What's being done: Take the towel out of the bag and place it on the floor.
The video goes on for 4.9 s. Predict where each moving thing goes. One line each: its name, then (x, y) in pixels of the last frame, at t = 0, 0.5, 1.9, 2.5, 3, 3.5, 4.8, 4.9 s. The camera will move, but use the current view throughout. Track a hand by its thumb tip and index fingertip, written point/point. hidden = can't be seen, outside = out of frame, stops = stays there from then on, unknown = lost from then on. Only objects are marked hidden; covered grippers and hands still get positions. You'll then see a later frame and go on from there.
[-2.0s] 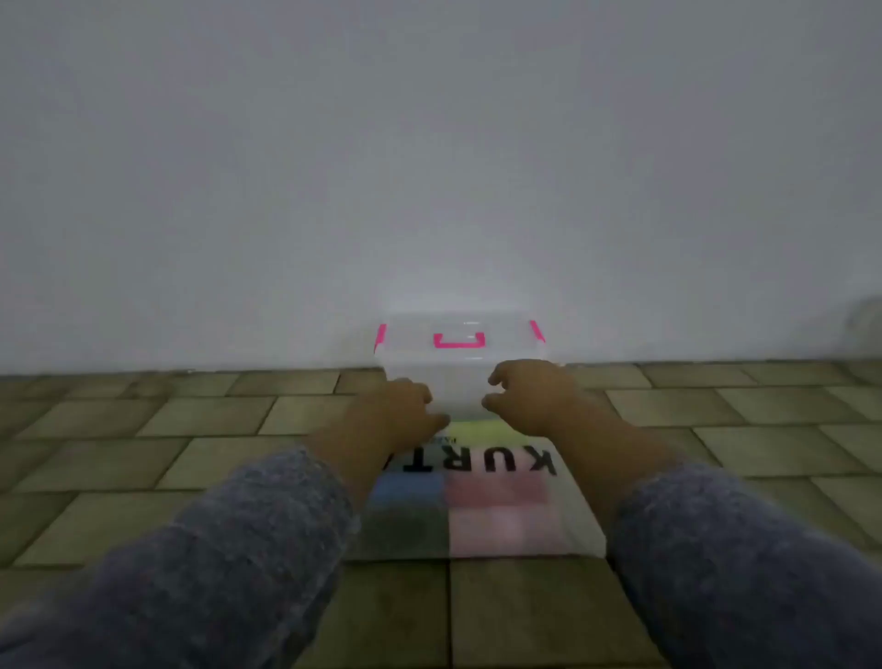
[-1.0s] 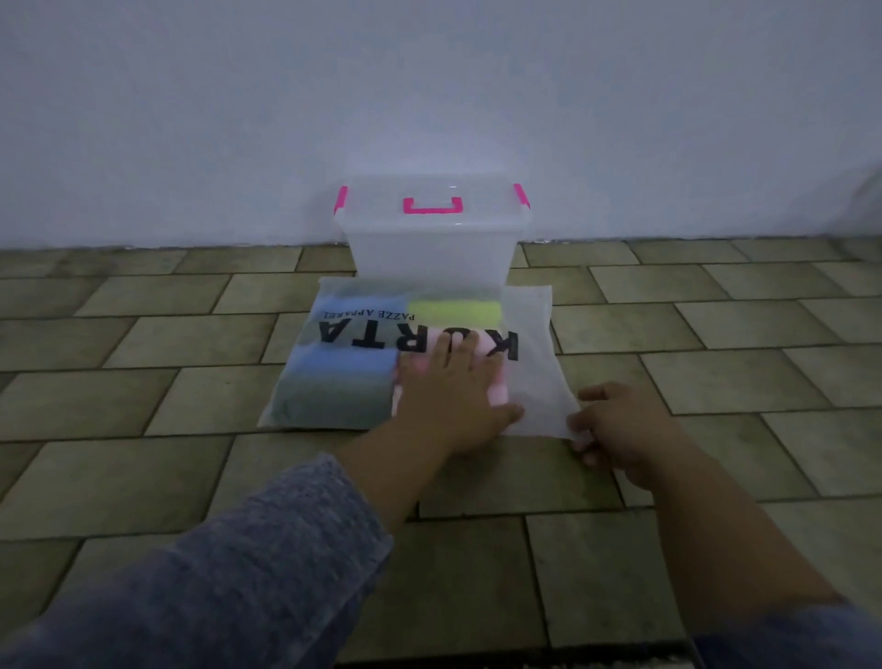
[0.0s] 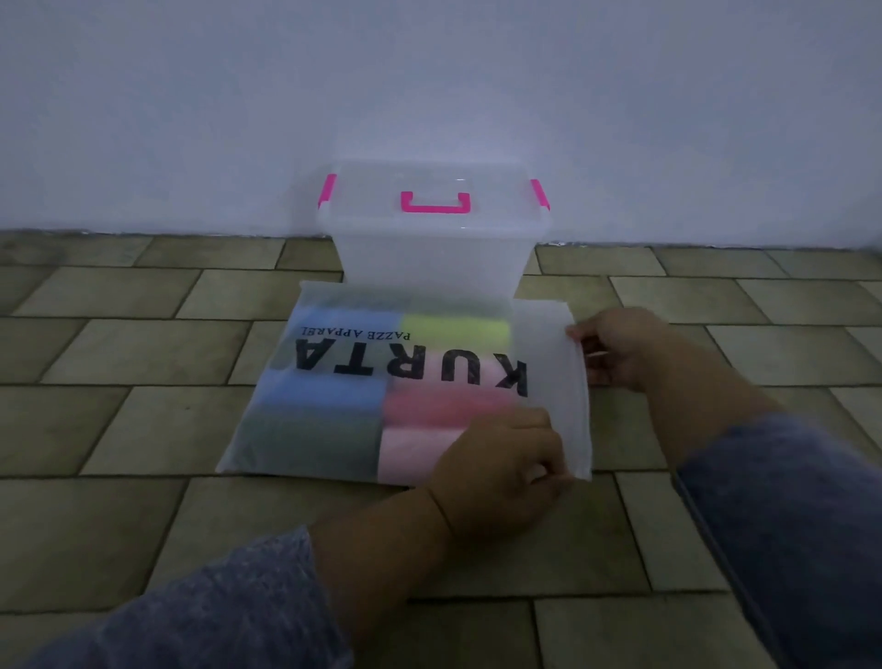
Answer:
translucent KURTA zip bag: (411, 379) (417, 386) (384, 385) (340, 390) (324, 376) (321, 380) (339, 385) (335, 381)
light pink towel: (452, 368) (452, 368) (460, 371) (435, 353) (504, 308) (427, 242) stops
yellow-green towel: (456, 332) (456, 332) (456, 332) (456, 332) (456, 332) (389, 323) (515, 311) (515, 311)
olive green towel: (459, 305) (459, 305) (459, 305) (459, 305) (459, 305) (459, 305) (415, 319) (416, 323)
left hand: (571, 470)/(554, 470) (557, 396)/(549, 395) (468, 419)/(446, 334) (431, 409)/(399, 322) (397, 388)/(370, 311) (412, 373)/(373, 302) (386, 354)/(377, 282) (386, 352)/(376, 279)
right hand: (565, 334)/(569, 343) (568, 334)/(544, 346) (479, 363)/(478, 392) (448, 358)/(461, 340) (525, 333)/(555, 326) (417, 341)/(422, 326) (433, 341)/(417, 317) (433, 336)/(422, 309)

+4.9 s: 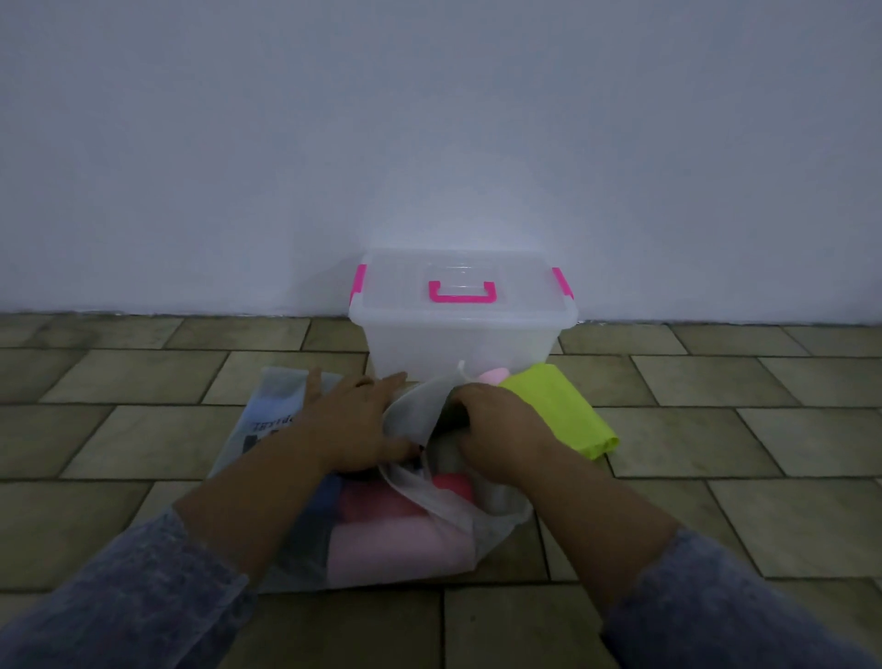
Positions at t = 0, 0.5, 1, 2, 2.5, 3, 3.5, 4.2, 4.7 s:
translucent KURTA zip bag: (365, 476) (350, 477) (355, 478) (344, 482) (343, 482) (345, 475) (338, 480) (340, 479) (362, 479)
olive green towel: (448, 412) (452, 421) (588, 405) (624, 447) stops
coral red towel: (407, 497) (407, 497) (407, 497) (493, 477) (551, 403) (608, 410) stops
light pink towel: (401, 550) (401, 550) (401, 550) (401, 550) (401, 550) (401, 550) (461, 514) (550, 386) (551, 398)
left hand: (418, 445)/(406, 365) (425, 456)/(401, 380) (424, 457)/(388, 367) (448, 562)/(412, 415) (436, 576)/(417, 428) (451, 505)/(421, 414) (436, 504)/(406, 417) (442, 543)/(421, 450) (290, 389)/(256, 382)
right hand: (465, 427)/(452, 396) (453, 443)/(454, 398) (617, 427)/(639, 418) (519, 472)/(509, 446) (586, 423)/(603, 401) (484, 532)/(492, 543) (452, 517)/(446, 472) (553, 438)/(566, 409) (484, 563)/(528, 471)

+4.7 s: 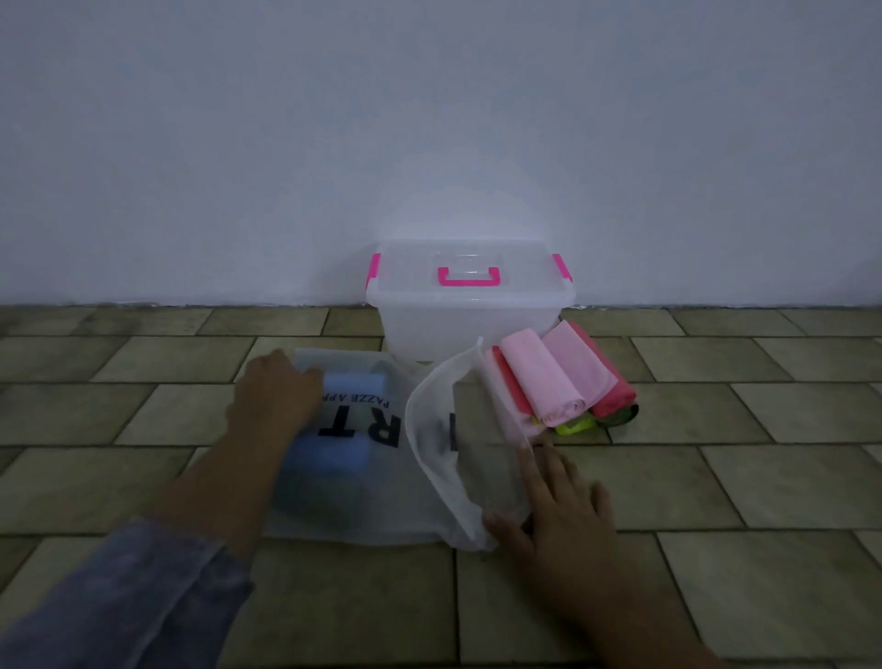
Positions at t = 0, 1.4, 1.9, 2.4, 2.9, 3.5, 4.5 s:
translucent KURTA zip bag: (379, 448) (409, 402) (338, 422) (329, 429) (324, 433) (304, 428) (292, 427)
blue towel: (347, 388) (347, 388) (347, 388) (347, 388) (419, 385) (459, 386) (483, 419)
olive green towel: (338, 419) (338, 419) (338, 419) (338, 419) (338, 419) (338, 419) (468, 345)
left hand: (314, 365)/(283, 361) (345, 197)/(333, 236) (435, 365)/(393, 297) (421, 461)/(375, 364) (416, 513)/(376, 383) (421, 469)/(356, 370) (404, 466)/(338, 367)
right hand: (490, 510)/(530, 433) (486, 528)/(550, 443) (478, 533)/(526, 439) (485, 471)/(501, 419) (428, 402)/(429, 374) (482, 419)/(479, 389) (502, 382)/(519, 350)

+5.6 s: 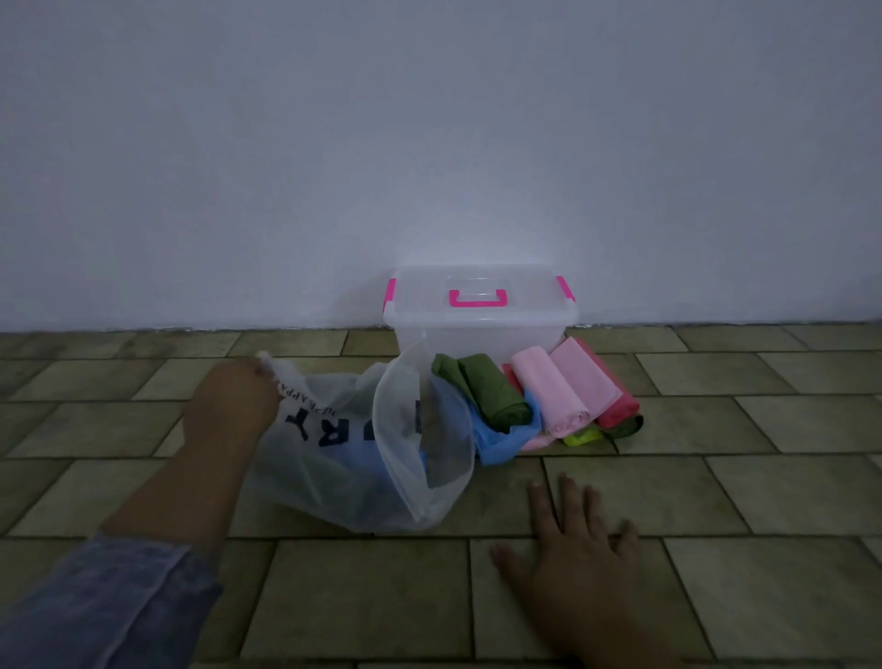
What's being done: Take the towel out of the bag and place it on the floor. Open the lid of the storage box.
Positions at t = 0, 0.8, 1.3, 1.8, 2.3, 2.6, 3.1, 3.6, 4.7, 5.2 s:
translucent KURTA zip bag: (358, 441) (330, 458) (302, 476) (306, 474) (307, 476) (299, 478) (302, 474) (294, 482) (290, 457) (355, 436)
blue towel: (379, 462) (379, 462) (403, 469) (584, 451) (632, 482) stops
olive green towel: hidden (412, 436) (412, 436) (412, 436) (412, 436) (404, 444) (541, 452) (566, 488) stops
olive green towel: (324, 486) hidden hidden hidden hidden hidden hidden hidden (494, 484) (486, 506)
left hand: (254, 362)/(254, 389) (253, 413)/(172, 394) (370, 488)/(344, 433) (365, 491)/(341, 435) (372, 495)/(349, 438) (372, 496)/(348, 436) (371, 492)/(345, 437) (374, 517)/(339, 445) (395, 462)/(321, 429) (413, 281)/(370, 254)
right hand: (494, 539)/(536, 474) (495, 538)/(536, 474) (434, 485)/(424, 445) (599, 497)/(618, 471) (480, 471)/(473, 443) (404, 459)/(402, 428) (563, 501)/(590, 469) (407, 472)/(399, 457) (454, 555)/(475, 504) (594, 357)/(627, 349)

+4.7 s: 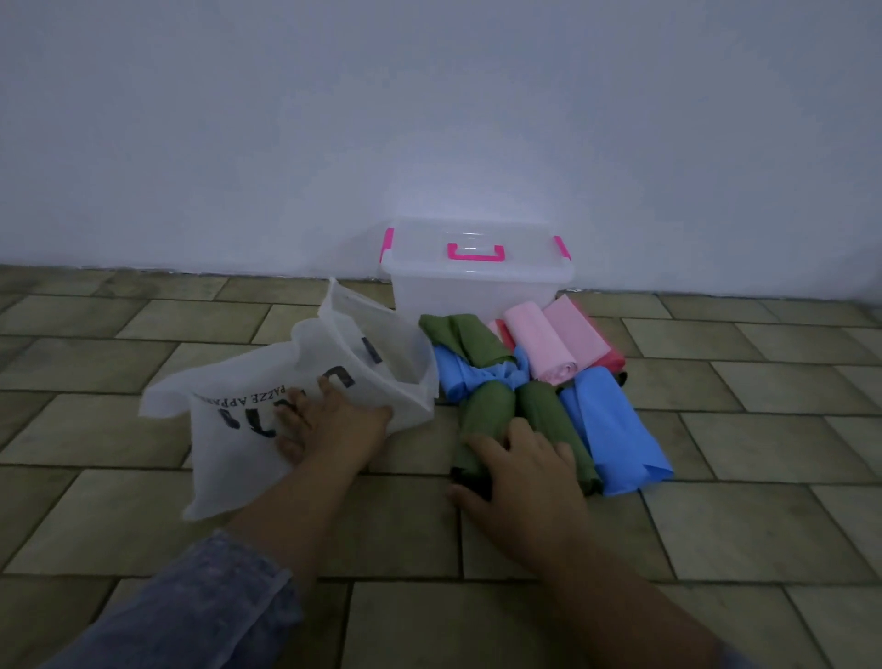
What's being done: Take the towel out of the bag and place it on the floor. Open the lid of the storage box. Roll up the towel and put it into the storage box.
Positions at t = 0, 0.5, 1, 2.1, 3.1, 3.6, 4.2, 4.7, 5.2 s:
translucent KURTA zip bag: (289, 393) (358, 372) (358, 372) (358, 372) (358, 372) (280, 386) (286, 343) stops
clear box lid with pink handle: (475, 250) (475, 250) (475, 250) (485, 248) (670, 326) (658, 348) stops
olive green towel: (484, 430) (476, 451) (476, 451) (476, 451) (476, 451) (476, 451) (473, 442) (429, 413) (429, 464)
left hand: (391, 405)/(318, 371) (421, 222)/(376, 193) (418, 237)/(404, 243) (446, 279)/(386, 213) (451, 263)/(410, 221) (416, 432)/(383, 372) (420, 349)/(386, 318) (393, 371)/(433, 389) (442, 399)/(444, 401)
right hand: (450, 485)/(469, 443) (589, 312)/(619, 308) (561, 242)/(573, 259) (545, 275)/(543, 260) (643, 366)/(661, 365) (616, 345)/(616, 330) (454, 428)/(485, 389) (447, 440)/(443, 378) (452, 485)/(424, 433)

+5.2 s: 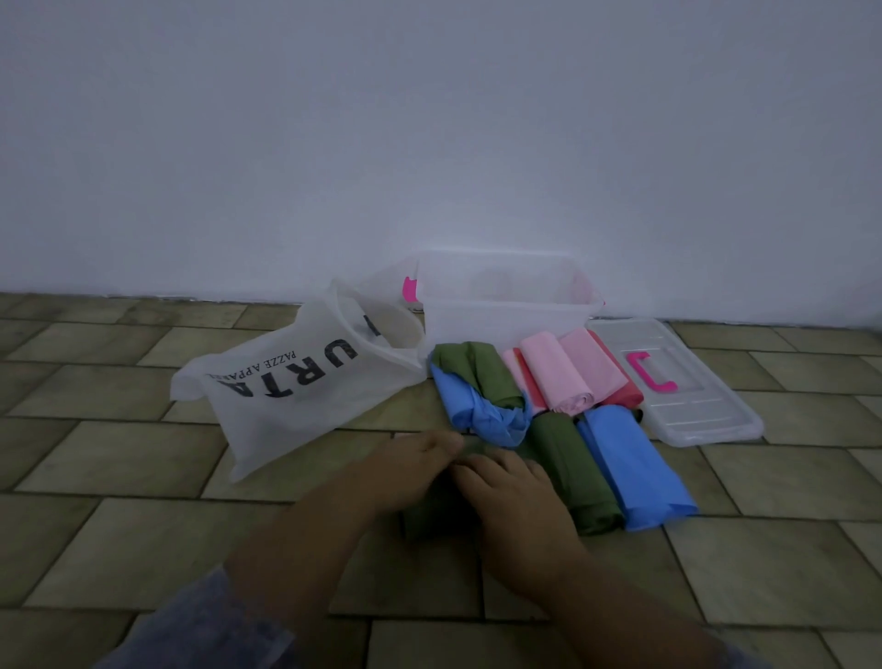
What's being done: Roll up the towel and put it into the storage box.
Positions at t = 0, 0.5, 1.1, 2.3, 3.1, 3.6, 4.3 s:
olive green towel: (444, 497) (438, 475) (445, 491) (434, 472) (452, 456) (500, 259) (443, 303)
left hand: (459, 432)/(460, 433) (439, 392)/(434, 394) (450, 423)/(449, 438) (421, 445)/(398, 447) (443, 406)/(433, 377) (451, 284)/(415, 268) (447, 292)/(412, 269)
right hand: (470, 521)/(441, 466) (395, 497)/(435, 447) (422, 529)/(435, 464) (458, 469)/(447, 442) (461, 441)/(461, 425) (504, 254)/(505, 253) (449, 305)/(460, 309)

